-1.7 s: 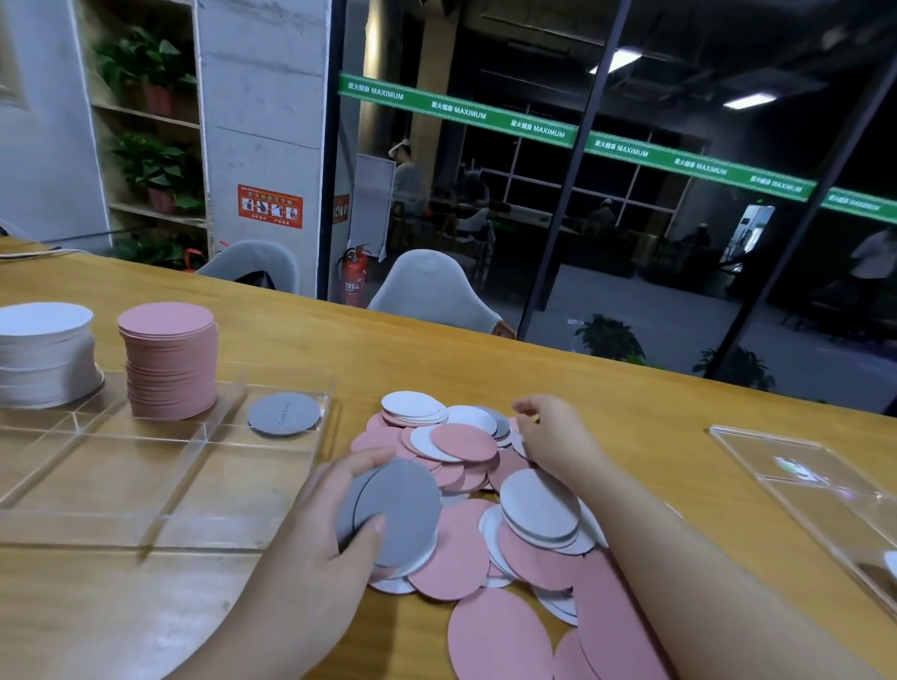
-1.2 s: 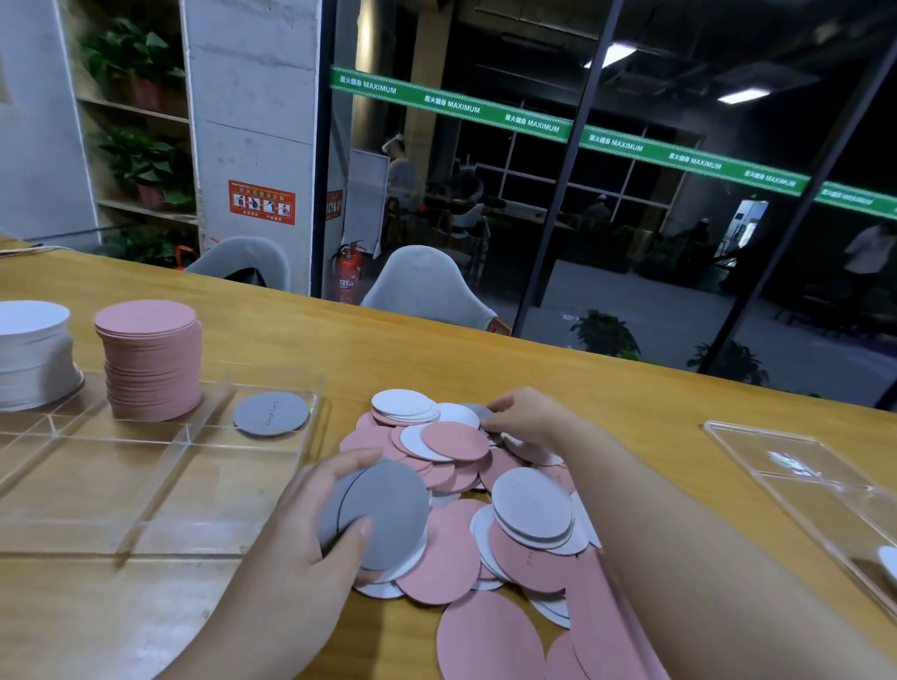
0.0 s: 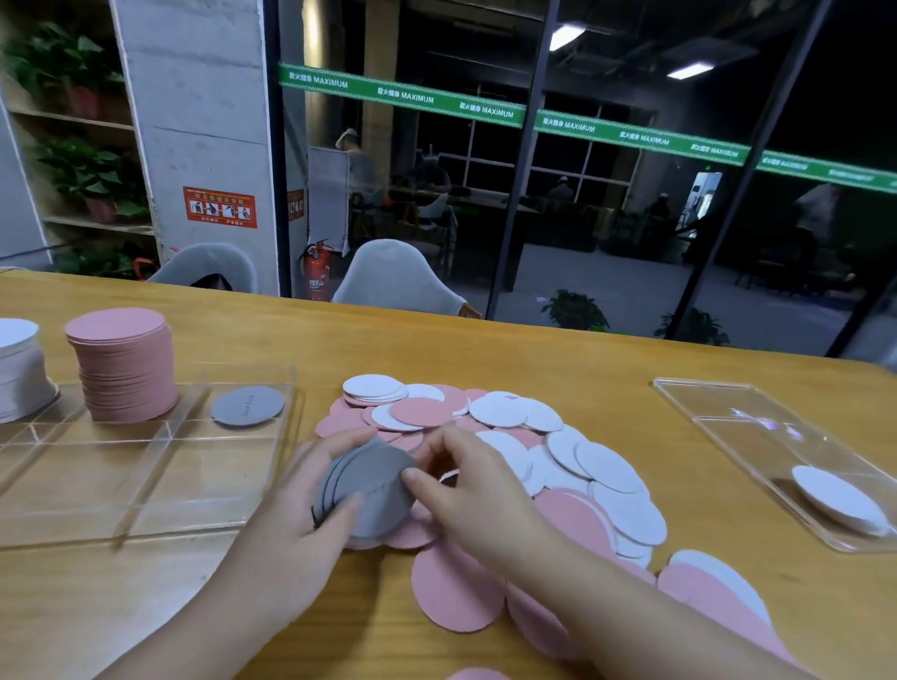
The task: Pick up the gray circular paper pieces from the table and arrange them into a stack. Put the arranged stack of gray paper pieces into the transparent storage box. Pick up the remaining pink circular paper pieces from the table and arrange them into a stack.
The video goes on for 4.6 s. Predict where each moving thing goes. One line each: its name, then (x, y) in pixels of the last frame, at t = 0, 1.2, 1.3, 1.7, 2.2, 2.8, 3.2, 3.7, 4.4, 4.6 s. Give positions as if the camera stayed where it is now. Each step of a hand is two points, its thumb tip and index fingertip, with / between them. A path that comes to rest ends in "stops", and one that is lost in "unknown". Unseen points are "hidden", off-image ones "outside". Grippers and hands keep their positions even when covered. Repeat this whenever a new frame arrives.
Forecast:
stack of gray paper circles: (369, 489) (332, 563) (331, 564) (363, 549) (370, 533) (258, 351) (256, 390) (254, 395) (243, 403) (243, 403)
left hand: (369, 487)/(385, 435) (288, 573)/(342, 487) (293, 567)/(344, 482) (398, 588)/(356, 462) (387, 572)/(390, 461) (292, 388)/(268, 313) (268, 420)/(239, 364) (273, 422)/(234, 353) (425, 558)/(420, 470) (437, 567)/(415, 478)
right hand: (407, 465)/(415, 467) (374, 551)/(329, 499) (368, 563)/(329, 536) (391, 540)/(355, 520) (385, 523)/(366, 487) (443, 495)/(432, 446) (448, 501)/(427, 453) (445, 498)/(425, 449) (411, 541)/(412, 487) (418, 525)/(424, 503)

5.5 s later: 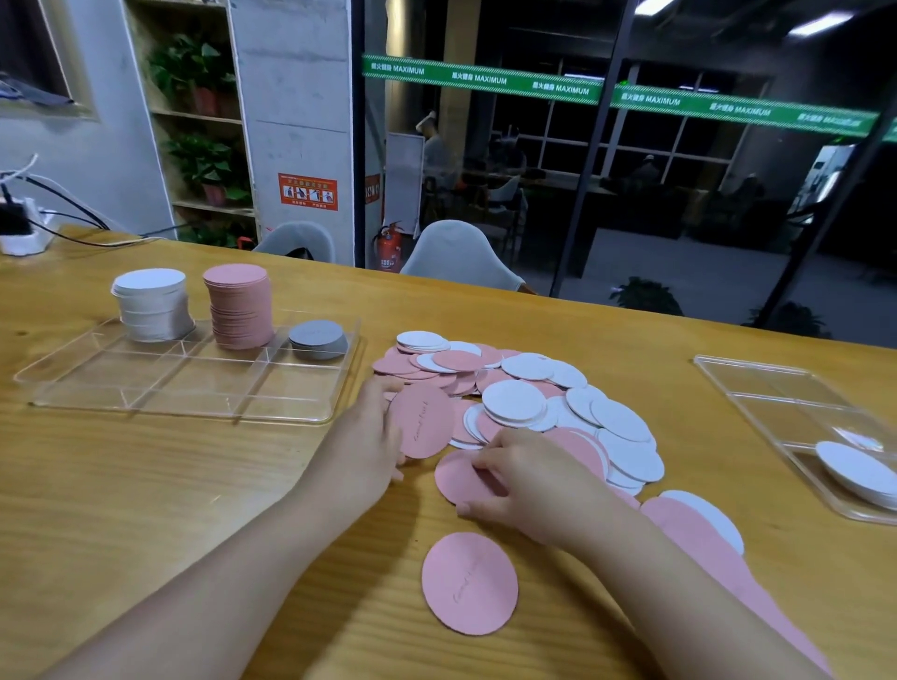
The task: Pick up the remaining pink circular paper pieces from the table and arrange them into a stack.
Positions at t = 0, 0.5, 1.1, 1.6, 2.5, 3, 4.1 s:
stack of pink paper circles: (421, 421) (457, 454) (442, 457) (454, 462) (457, 469) (461, 471) (468, 477)
pink paper circle: (467, 478) (466, 455) hidden hidden hidden hidden hidden
pink paper circle with handwriting: (469, 583) (469, 583) (468, 582) (467, 462) hidden hidden hidden
pink paper circle: (577, 451) (577, 451) (577, 451) (562, 473) (532, 514) (518, 514) hidden
pink paper circle: (530, 516) (530, 516) (530, 516) (530, 516) (530, 516) (530, 516) (551, 523)
left hand: (392, 412)/(411, 383) (433, 423)/(464, 410) (431, 445)/(464, 409) (451, 446)/(473, 418) (457, 460)/(485, 425) (462, 457)/(485, 425) (464, 464)/(485, 425)
right hand: (453, 498)/(483, 476) (489, 430)/(484, 445) (449, 587)/(459, 528) (491, 453)/(504, 460) (514, 560)/(525, 472) (529, 484)/(528, 477) (543, 544)/(522, 489)

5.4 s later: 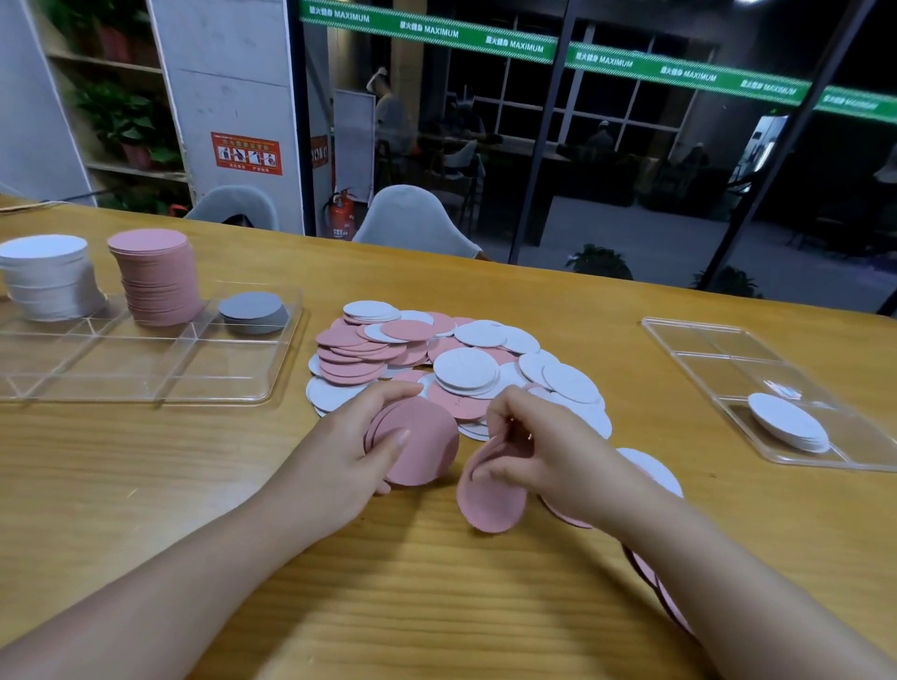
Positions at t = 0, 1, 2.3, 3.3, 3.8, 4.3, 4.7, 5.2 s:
stack of pink paper circles: (415, 440) (449, 461) (526, 463) (549, 502) (551, 503) (537, 490) (517, 470) (482, 439)
pink paper circle: (566, 513) (581, 493) (579, 476) hidden hidden hidden hidden hidden
small bunch of pink paper circles: (655, 582) (655, 582) (655, 582) (719, 633) (681, 618) (653, 586) hidden hidden
pink paper circle: hidden hidden (606, 517) (606, 517) (606, 517) (589, 504) (577, 496) (581, 492)
left hand: (408, 427)/(426, 388) (434, 459)/(485, 415) (529, 429)/(559, 404) (530, 490)/(597, 463) (531, 494)/(600, 463) (522, 471)/(581, 442) (504, 452)/(542, 409) (465, 420)/(497, 378)
right hand: (475, 469)/(496, 442) (579, 488)/(576, 438) (591, 441)/(605, 448) (686, 634)/(668, 521) (633, 600)/(655, 516) (618, 513)/(641, 500) (569, 471)/(580, 448) (595, 470)/(607, 466)

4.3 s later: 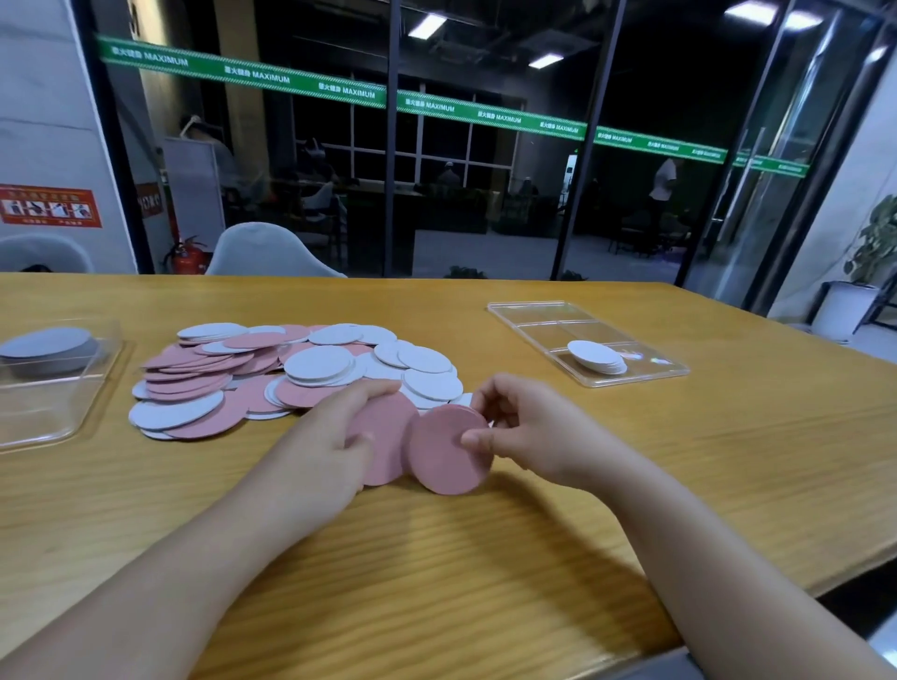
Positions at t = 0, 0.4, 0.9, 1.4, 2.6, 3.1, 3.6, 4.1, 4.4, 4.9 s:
stack of pink paper circles: (381, 437) (365, 429) (328, 410) (337, 419) (288, 397) (289, 400) (213, 410) (199, 413) (188, 413) (125, 378)
pink paper circle: (433, 440) (426, 440) (428, 435) (418, 383) hidden hidden hidden hidden hidden hidden
pink paper circle: hidden hidden hidden hidden (353, 419) (295, 397) hidden hidden hidden hidden
pink paper circle: hidden hidden hidden hidden hidden hidden (305, 390) (300, 383) (252, 391) hidden
left hand: (367, 427)/(410, 382) (350, 415)/(378, 368) (308, 396)/(332, 348) (314, 404)/(353, 363) (259, 402)/(296, 339) (269, 397)/(304, 344) (191, 412)/(232, 368) (185, 413)/(217, 368) (178, 403)/(214, 363) (121, 376)/(137, 327)
right hand: (456, 438)/(471, 421) (416, 421)/(427, 402) (440, 415)/(448, 409) (452, 364)/(450, 367) (355, 400)/(364, 400) (317, 385)/(322, 389) (301, 406)/(312, 380) (313, 375)/(316, 384) (275, 363)/(277, 373) (269, 386)/(263, 378)

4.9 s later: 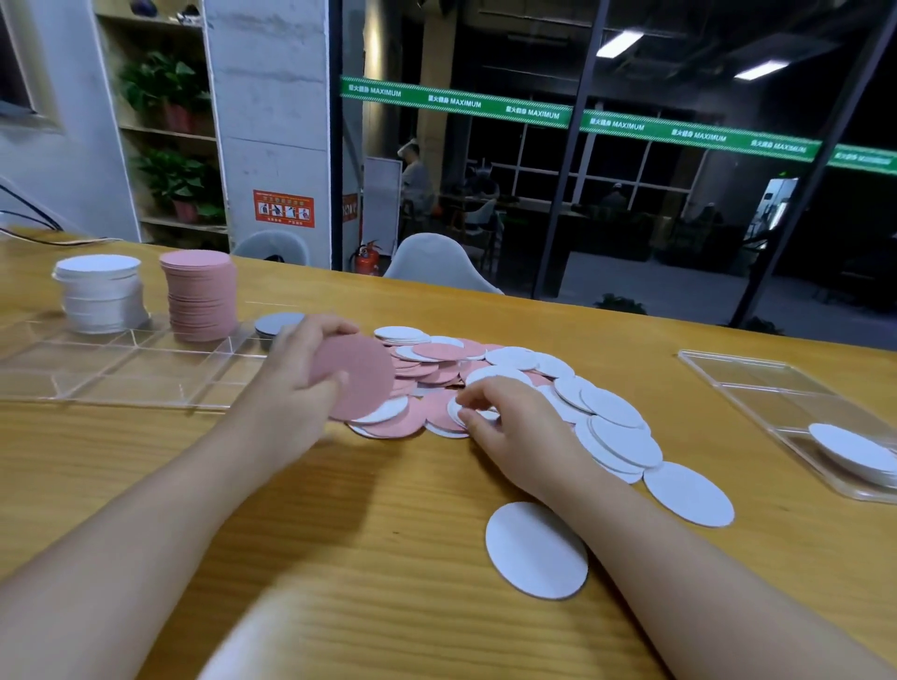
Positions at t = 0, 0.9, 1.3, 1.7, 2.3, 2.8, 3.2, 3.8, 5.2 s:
stack of pink paper circles: (352, 376) (345, 389) (346, 388) (348, 388) (359, 400) (358, 400) (357, 399) (369, 402) (321, 361)
pink paper circle: (398, 421) (404, 416) (401, 427) (425, 436) (363, 401) hidden hidden hidden hidden
pink paper circle: hidden hidden hidden hidden (432, 403) (439, 413) (432, 425) (381, 402) hidden
left hand: (347, 372)/(371, 331) (322, 385)/(355, 340) (324, 382)/(354, 339) (323, 384)/(364, 339) (353, 381)/(383, 334) (347, 380)/(381, 338) (343, 379)/(380, 335) (378, 391)/(394, 342) (294, 353)/(304, 290)
right hand: (459, 405)/(452, 395) (399, 420)/(420, 398) (380, 427)/(401, 398) (433, 424)/(443, 427) (406, 403)/(400, 397) (432, 427)/(432, 387) (419, 444)/(421, 389) (356, 438)/(377, 347) (367, 374)/(381, 380)

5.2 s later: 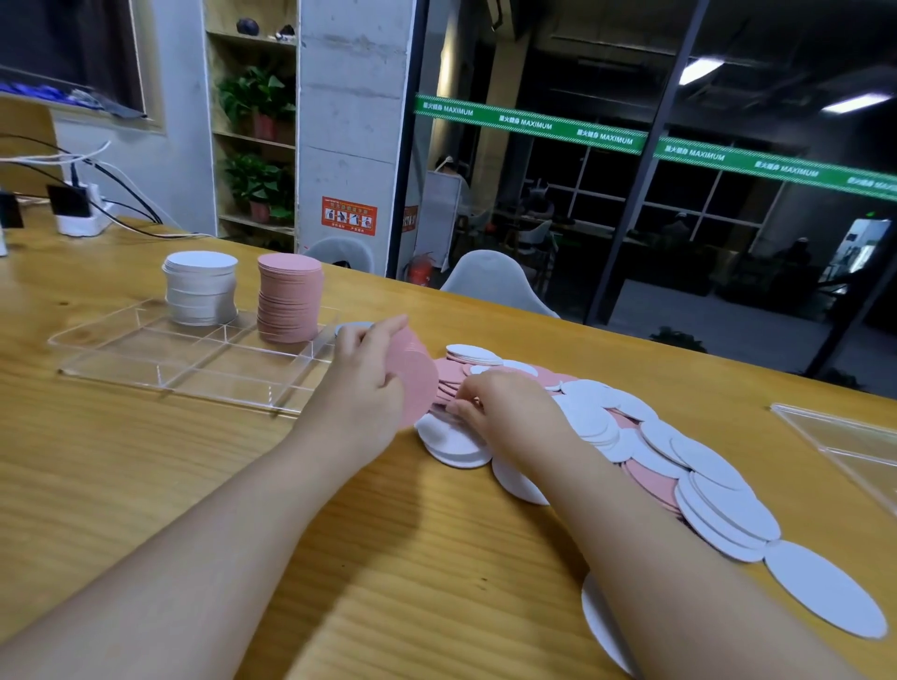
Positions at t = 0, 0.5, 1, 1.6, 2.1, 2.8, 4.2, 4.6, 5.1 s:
stack of pink paper circles: (411, 379) (409, 387) (435, 403) (400, 354) (405, 365) (409, 362) (408, 356) (431, 369) (403, 355)
pink paper circle: (448, 376) (484, 383) (451, 406) hidden hidden hidden hidden hidden hidden
few pink paper circles: hidden hidden hidden (448, 383) (456, 395) (478, 356) (464, 365) (442, 370) hidden
left hand: (386, 368)/(402, 305) (391, 378)/(407, 316) (422, 389)/(438, 336) (388, 356)/(384, 300) (395, 366)/(374, 309) (394, 364)/(404, 294) (405, 354)/(415, 293) (424, 347)/(429, 306) (398, 349)/(441, 331)
right hand: (450, 396)/(461, 403) (504, 340)/(499, 352) (489, 394)/(480, 385) (474, 388)/(467, 375) (446, 391)/(451, 382) (513, 340)/(496, 349) (484, 317)/(474, 328) (475, 333)/(469, 350) (482, 411)/(493, 413)

